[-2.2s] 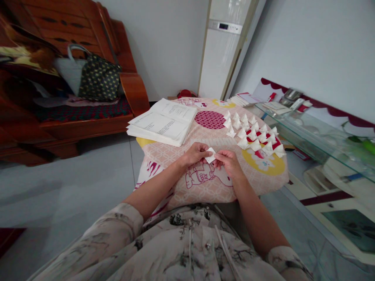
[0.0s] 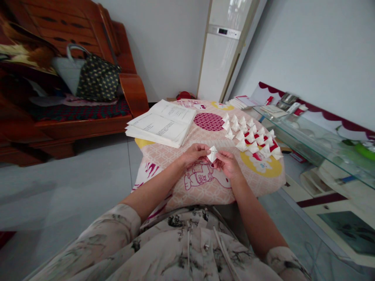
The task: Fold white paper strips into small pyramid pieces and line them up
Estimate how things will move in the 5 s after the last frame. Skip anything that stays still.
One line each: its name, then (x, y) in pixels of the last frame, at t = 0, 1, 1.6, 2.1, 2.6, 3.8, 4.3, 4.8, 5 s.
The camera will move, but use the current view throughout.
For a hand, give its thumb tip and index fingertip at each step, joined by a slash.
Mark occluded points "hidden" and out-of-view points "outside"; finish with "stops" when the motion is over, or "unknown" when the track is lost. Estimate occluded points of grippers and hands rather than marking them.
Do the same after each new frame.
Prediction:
right hand: (215, 155)/(215, 159) (213, 156)/(211, 161) (212, 155)/(210, 159) (212, 157)/(211, 160) (212, 158)/(211, 163) (211, 158)/(213, 163) (210, 160)/(212, 163) stops

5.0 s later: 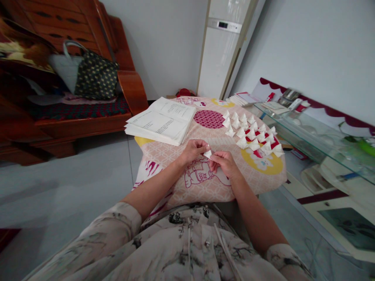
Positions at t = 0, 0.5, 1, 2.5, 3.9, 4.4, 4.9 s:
right hand: (210, 157)/(211, 164) (210, 158)/(212, 164) (213, 156)/(212, 162) (214, 151)/(214, 155) (210, 156)/(212, 162) (211, 156)/(212, 162) (214, 153)/(214, 158)

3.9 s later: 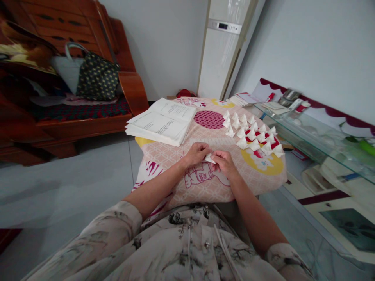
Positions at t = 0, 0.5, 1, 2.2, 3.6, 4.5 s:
small folded white paper pyramid: (209, 158) (207, 155) (211, 150) (211, 147) (208, 154) (209, 152)
left hand: (212, 150)/(206, 156) (211, 147)/(203, 155) (214, 148)/(205, 155) (215, 152)/(214, 141) (205, 156)/(210, 150) (205, 156)/(210, 154)
right hand: (210, 157)/(212, 162) (211, 156)/(212, 163) (214, 153)/(214, 159) (217, 149)/(213, 157) (212, 156)/(207, 154) (210, 152)/(208, 155)

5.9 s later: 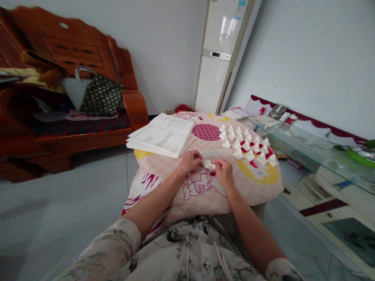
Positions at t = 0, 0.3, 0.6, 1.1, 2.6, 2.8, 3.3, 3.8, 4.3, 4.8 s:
left hand: (198, 161)/(201, 160) (198, 161)/(201, 160) (199, 161)/(203, 160) (203, 160)/(205, 160) (201, 163)/(205, 163) (200, 163)/(206, 160) (206, 165)/(210, 160) (205, 167)/(210, 167) (202, 164)/(205, 164) (203, 164)/(206, 165)

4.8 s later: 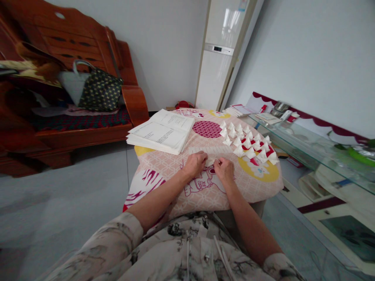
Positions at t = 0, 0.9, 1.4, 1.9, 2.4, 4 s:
small folded white paper pyramid: (210, 162) (209, 162) (208, 161) (206, 162) (205, 160) (255, 128)
left hand: (203, 161)/(206, 162) (202, 162)/(205, 162) (197, 146)/(199, 150) (196, 151)/(196, 151) (196, 154)/(196, 156) (193, 158)/(193, 162)
right hand: (217, 160)/(216, 166) (218, 163)/(219, 169) (221, 158)/(220, 162) (215, 164)/(210, 161) (213, 162)/(212, 166) (260, 129)/(258, 131)

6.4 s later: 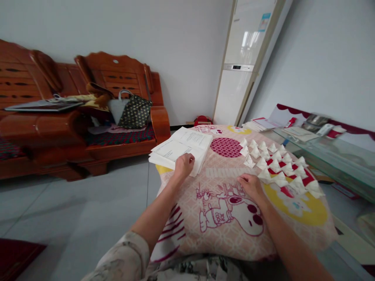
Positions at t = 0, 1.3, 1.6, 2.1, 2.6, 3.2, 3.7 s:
white printed paper sheet: hidden (194, 154) (193, 154) (188, 148) (222, 167) (228, 166) (228, 167)
left hand: (193, 162)/(195, 162) (200, 162)/(198, 161) (195, 160)/(196, 162) (196, 151)/(196, 154) (221, 177)/(218, 178) (199, 161)/(197, 160) (200, 161)/(197, 160)
right hand: (238, 179)/(242, 186) (238, 180)/(242, 186) (238, 180)/(243, 187) (238, 179)/(242, 186) (238, 181)/(232, 179) (247, 177)/(245, 180) (247, 178)/(245, 181)

